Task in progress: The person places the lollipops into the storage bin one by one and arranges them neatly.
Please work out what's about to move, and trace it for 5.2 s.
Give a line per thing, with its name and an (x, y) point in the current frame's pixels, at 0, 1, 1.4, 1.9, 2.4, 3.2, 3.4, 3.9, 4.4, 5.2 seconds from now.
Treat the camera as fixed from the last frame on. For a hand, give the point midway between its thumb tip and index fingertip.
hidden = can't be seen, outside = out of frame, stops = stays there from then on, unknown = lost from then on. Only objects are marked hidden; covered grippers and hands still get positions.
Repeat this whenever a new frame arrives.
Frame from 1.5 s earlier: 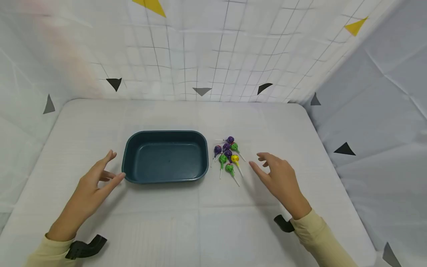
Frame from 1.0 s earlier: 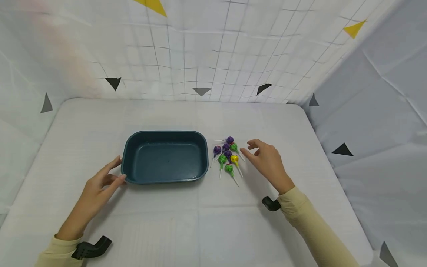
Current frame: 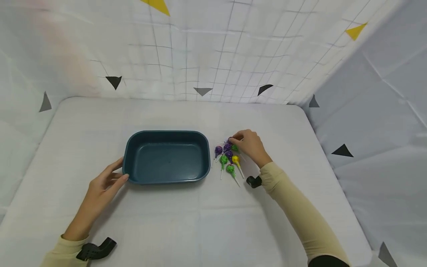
purple lollipop: (230, 140) (224, 136) (218, 137) (210, 138) (202, 138) (184, 137) (178, 137) (167, 137) (158, 138) (149, 141)
right hand: (235, 140) (229, 136) (223, 137) (213, 138) (205, 141) (187, 139) (182, 139) (170, 138) (162, 140) (152, 142)

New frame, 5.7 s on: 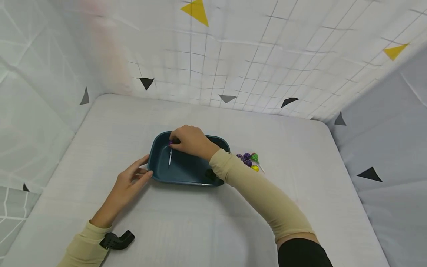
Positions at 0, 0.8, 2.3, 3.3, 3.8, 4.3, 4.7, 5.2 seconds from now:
purple lollipop: (171, 143) (166, 147) (162, 149) stops
right hand: (174, 145) (169, 148) (164, 150) (165, 151) (165, 148) (173, 144) (182, 140) (193, 137)

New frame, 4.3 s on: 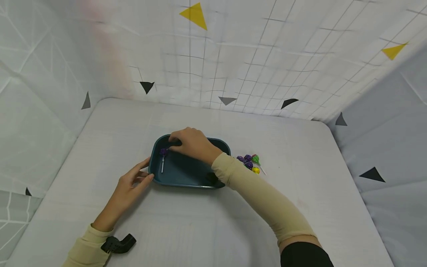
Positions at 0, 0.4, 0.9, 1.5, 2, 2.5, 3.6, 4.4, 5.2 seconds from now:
right hand: (173, 146) (183, 143) (194, 140) (208, 137) (224, 138) (236, 143) (244, 158) (243, 161) (244, 157)

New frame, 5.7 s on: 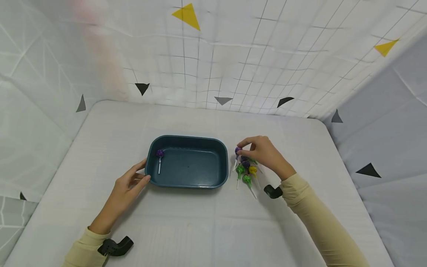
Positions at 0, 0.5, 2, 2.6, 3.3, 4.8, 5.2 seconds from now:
purple lollipop: (238, 151) (236, 148) (218, 143) (207, 143) (198, 144) (179, 148) (177, 149)
right hand: (242, 151) (239, 148) (221, 144) (210, 144) (200, 145) (182, 149) (179, 150)

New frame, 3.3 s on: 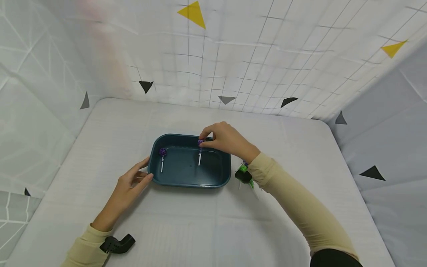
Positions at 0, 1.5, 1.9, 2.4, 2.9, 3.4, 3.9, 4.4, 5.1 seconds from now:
purple lollipop: (202, 143) (183, 146) (180, 148) (174, 150) (170, 151) stops
right hand: (203, 144) (185, 148) (182, 149) (178, 151) (174, 153) stops

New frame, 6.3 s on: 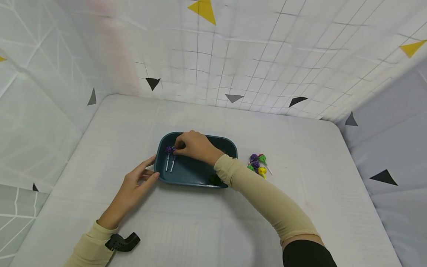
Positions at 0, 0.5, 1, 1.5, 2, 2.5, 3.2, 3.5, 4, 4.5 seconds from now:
right hand: (178, 152) (179, 152) (183, 150) (193, 144) (203, 142) (220, 140) (244, 145) (252, 152) (259, 157) (255, 159)

